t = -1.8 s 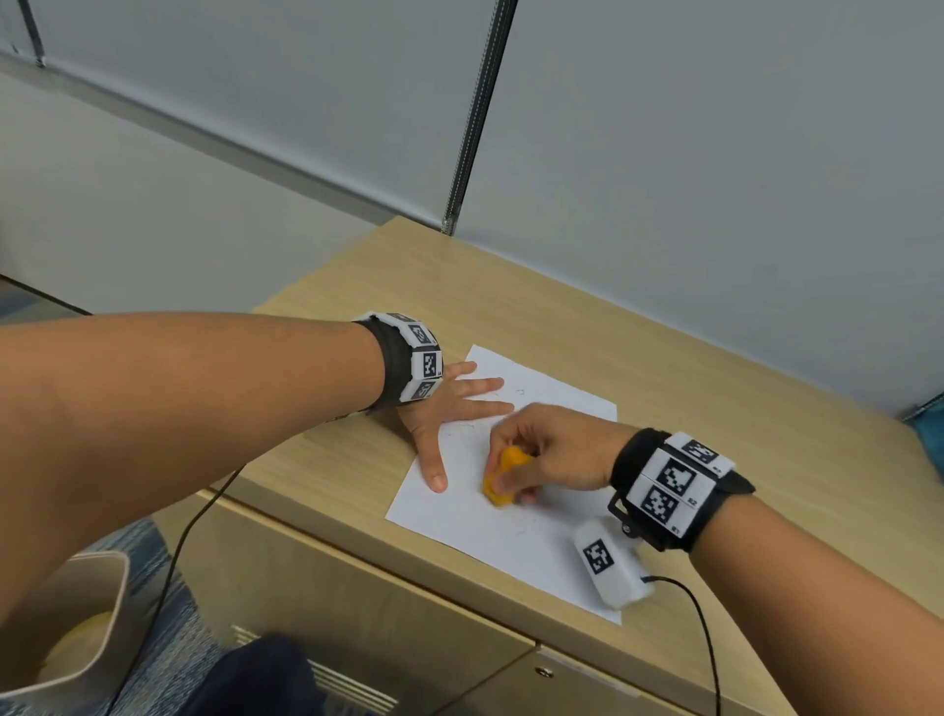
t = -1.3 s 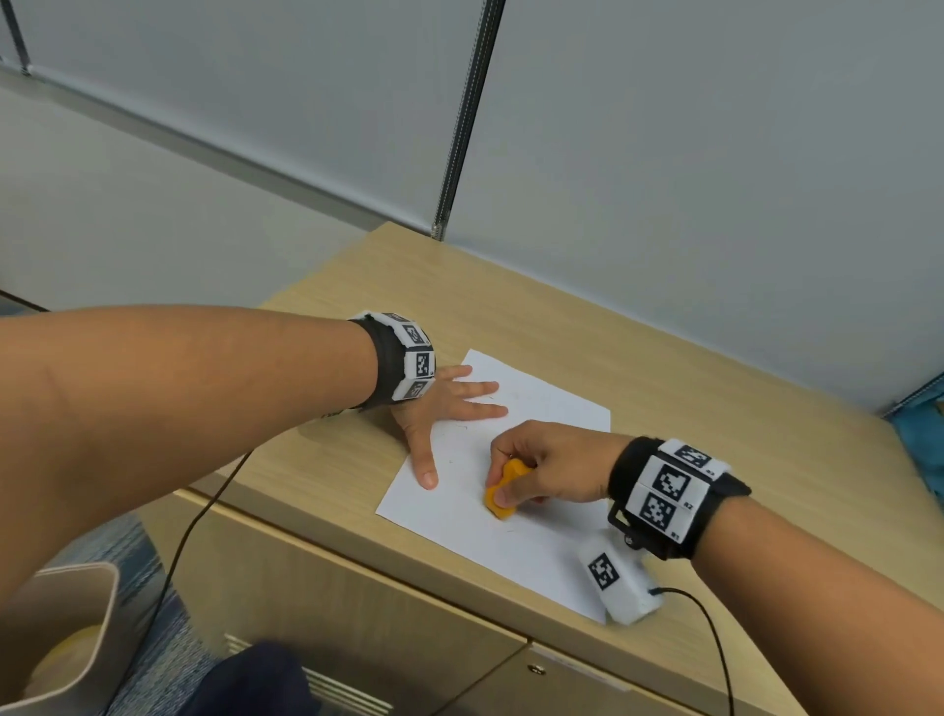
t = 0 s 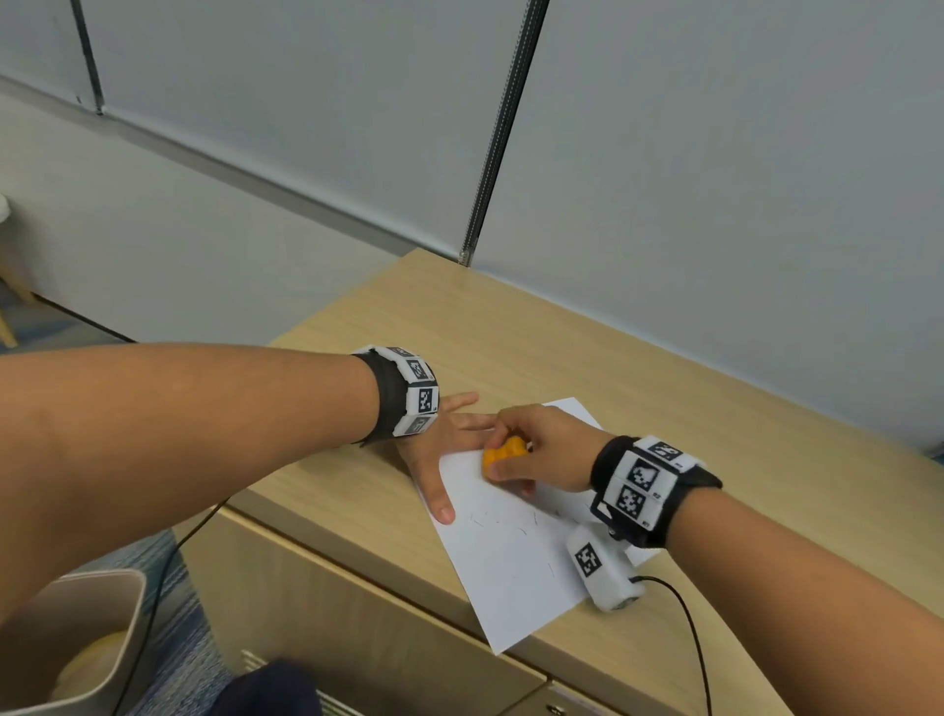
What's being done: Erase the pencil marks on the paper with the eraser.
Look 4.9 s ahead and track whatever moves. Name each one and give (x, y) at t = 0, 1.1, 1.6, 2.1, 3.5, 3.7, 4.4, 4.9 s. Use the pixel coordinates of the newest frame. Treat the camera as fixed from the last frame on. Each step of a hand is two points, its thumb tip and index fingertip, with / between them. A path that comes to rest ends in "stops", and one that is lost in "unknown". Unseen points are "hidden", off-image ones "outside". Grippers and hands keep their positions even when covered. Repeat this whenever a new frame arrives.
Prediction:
orange eraser: (504, 453) (501, 480) (523, 446) (494, 472) (503, 450) (493, 478) (574, 445) (558, 468)
left hand: (450, 513)/(517, 435) (444, 514)/(510, 435) (454, 472)/(520, 417) (446, 519)/(509, 441) stops
right hand: (486, 476)/(493, 458) (484, 503)/(489, 481) (512, 454)/(520, 444) (475, 488)/(489, 471) (483, 468)/(501, 459) (483, 495)/(495, 483) (565, 426)/(580, 454) (543, 460)/(567, 481)

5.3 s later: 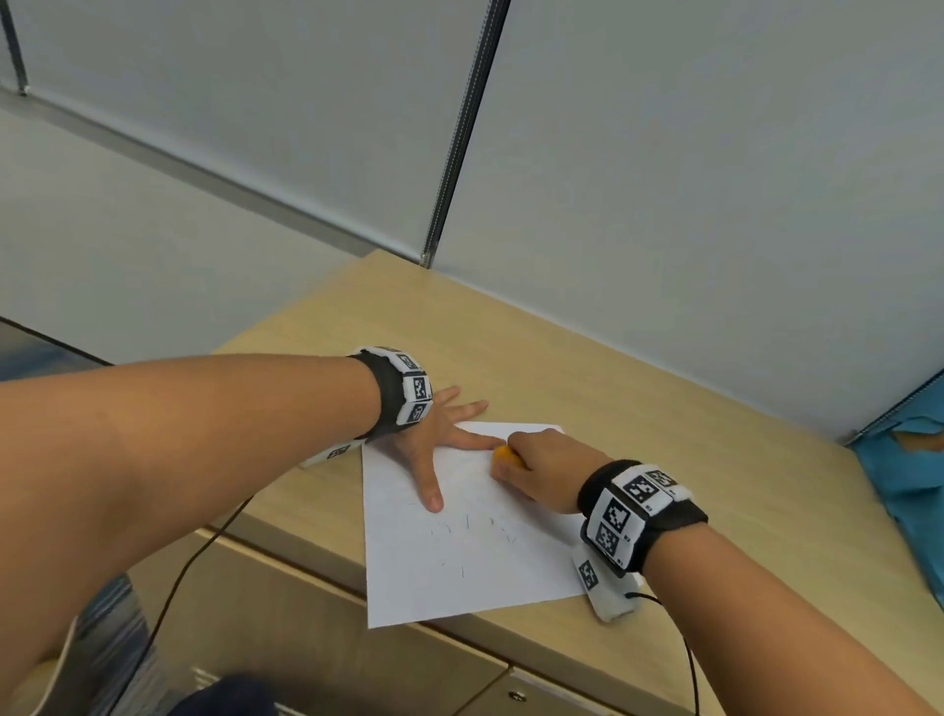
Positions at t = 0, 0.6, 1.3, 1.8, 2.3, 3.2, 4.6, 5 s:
orange eraser: (507, 456) (451, 468) (480, 440) (481, 438) (485, 438) (454, 465) (489, 456) (464, 490)
right hand: (496, 455)/(521, 474) (444, 469)/(465, 479) (463, 449)/(487, 461) (462, 447)/(483, 462) (465, 449)/(490, 462) (439, 476)/(447, 481) (478, 459)/(501, 479) (454, 497)/(482, 511)

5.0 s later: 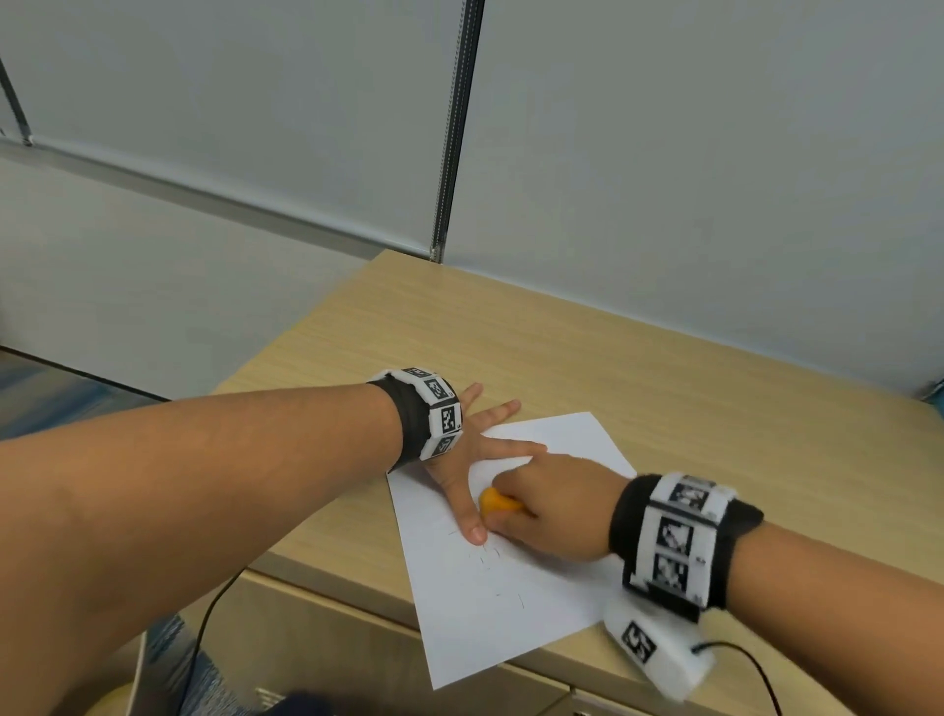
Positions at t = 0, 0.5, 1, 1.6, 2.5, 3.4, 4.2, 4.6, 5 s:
orange eraser: (500, 502) (504, 476) (521, 451) (523, 450) (566, 441) (523, 489) (541, 458) (516, 499) (519, 513)
right hand: (490, 511)/(522, 522) (494, 477)/(517, 487) (507, 458)/(535, 476) (508, 458)/(534, 472) (549, 447)/(578, 472) (512, 493)/(538, 508) (529, 461)/(552, 478) (509, 502)/(537, 516) (508, 523)/(541, 535)

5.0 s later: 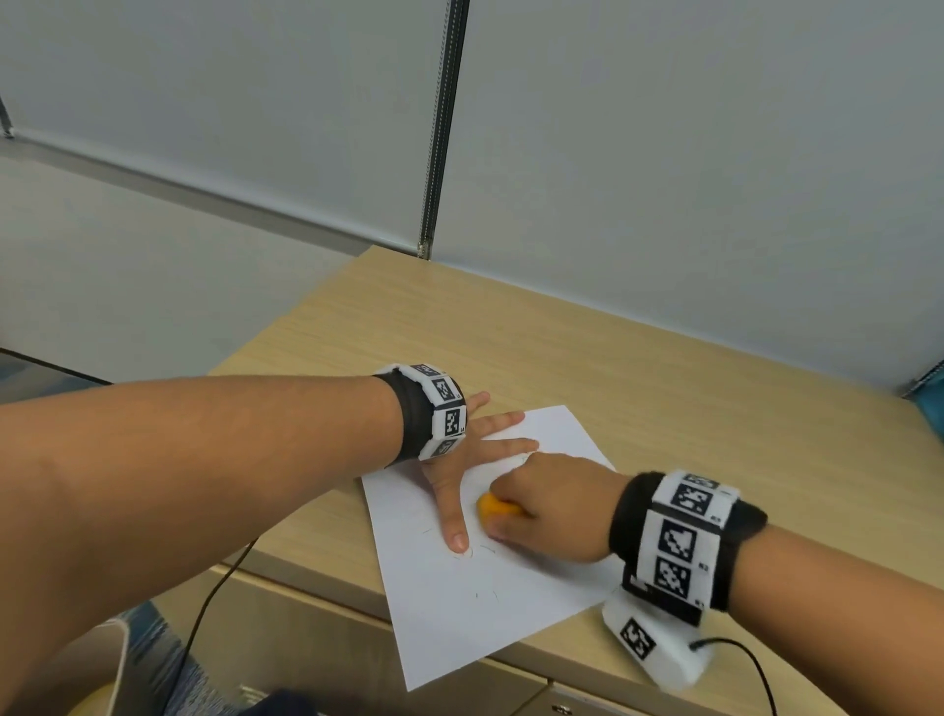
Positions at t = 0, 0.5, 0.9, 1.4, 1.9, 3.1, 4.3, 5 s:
orange eraser: (499, 508) (525, 450) (510, 460) (484, 509) (509, 456) (546, 467) (524, 489) (534, 459)
white paper sheet with pencil marks: (494, 530) (494, 530) (494, 530) (494, 530) (494, 530) (485, 503) stops
right hand: (488, 518)/(520, 529) (509, 455)/(535, 472) (499, 462)/(520, 479) (473, 527)/(504, 533) (497, 460)/(517, 473) (530, 472)/(556, 492) (514, 498)/(546, 500) (517, 470)/(553, 482)

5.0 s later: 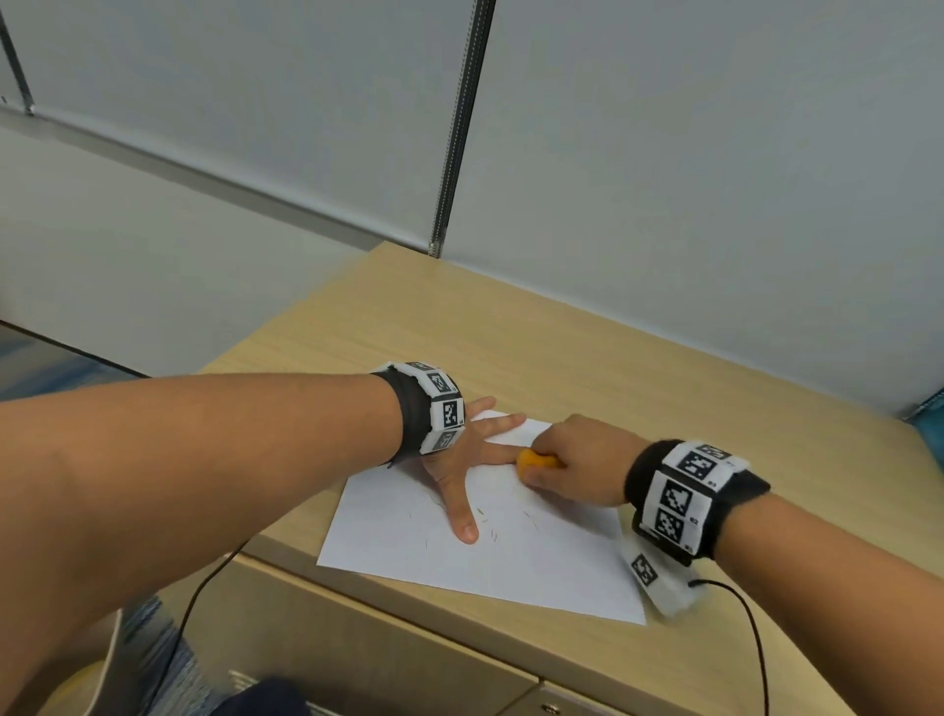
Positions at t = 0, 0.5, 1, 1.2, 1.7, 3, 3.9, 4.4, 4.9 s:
orange eraser: (535, 461) (503, 494) (522, 473) (526, 452) (525, 452) (505, 482) (504, 453) (523, 502) (511, 489)
right hand: (518, 470)/(553, 484) (493, 503)/(531, 511) (512, 483)/(547, 490) (512, 466)/(543, 476) (510, 466)/(539, 477) (497, 488)/(526, 494) (497, 461)/(511, 462) (510, 517)/(547, 518) (494, 502)/(536, 512)

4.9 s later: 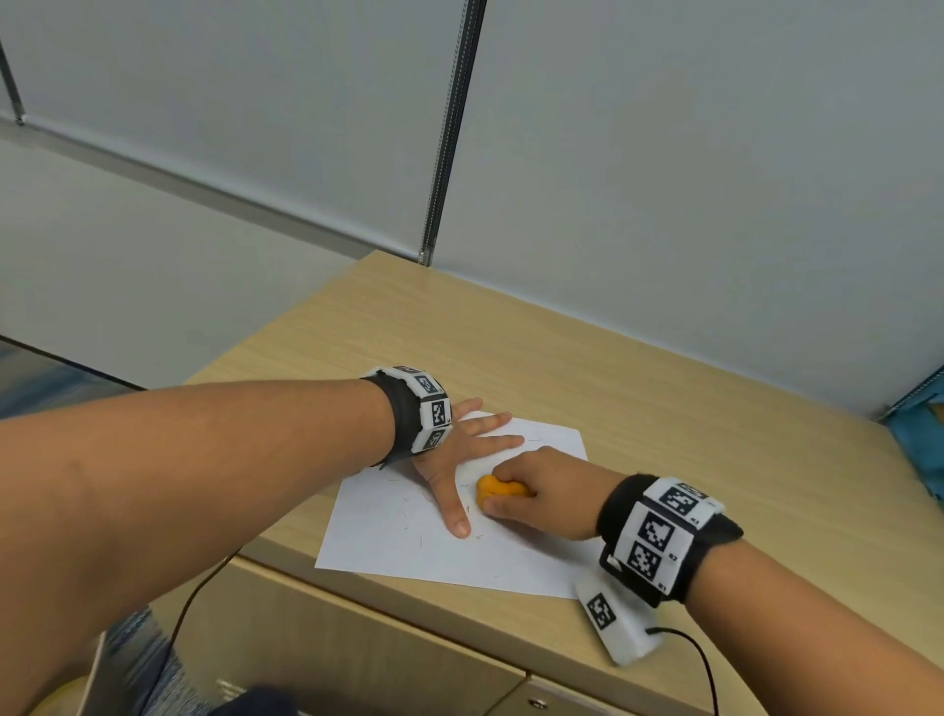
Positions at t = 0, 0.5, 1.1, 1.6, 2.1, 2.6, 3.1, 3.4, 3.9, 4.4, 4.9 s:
orange eraser: (499, 489) (512, 472) (494, 486) (496, 491) (513, 480) (484, 505) (505, 506) (545, 481) (496, 483) (519, 463) (488, 493)
white paper sheet with pencil marks: (472, 503) (463, 511) (472, 517) (472, 517) (472, 517) (472, 517) (472, 517) (456, 485) stops
left hand: (457, 529)/(517, 432) (439, 540)/(481, 435) (441, 545)/(519, 458) (439, 544)/(516, 456) (445, 545)/(517, 450) (445, 546)/(516, 449) (453, 542)/(513, 442) (465, 539)/(507, 447) (474, 537)/(527, 449) (472, 537)/(522, 449) (470, 538)/(522, 438)
right hand: (481, 501)/(522, 510) (501, 482)/(536, 486) (481, 498)/(499, 503) (483, 498)/(515, 513) (499, 485)/(532, 505) (472, 510)/(514, 529) (489, 510)/(531, 534) (529, 487)/(561, 508) (483, 489)/(507, 510) (502, 471)/(534, 490) (476, 501)/(513, 517)

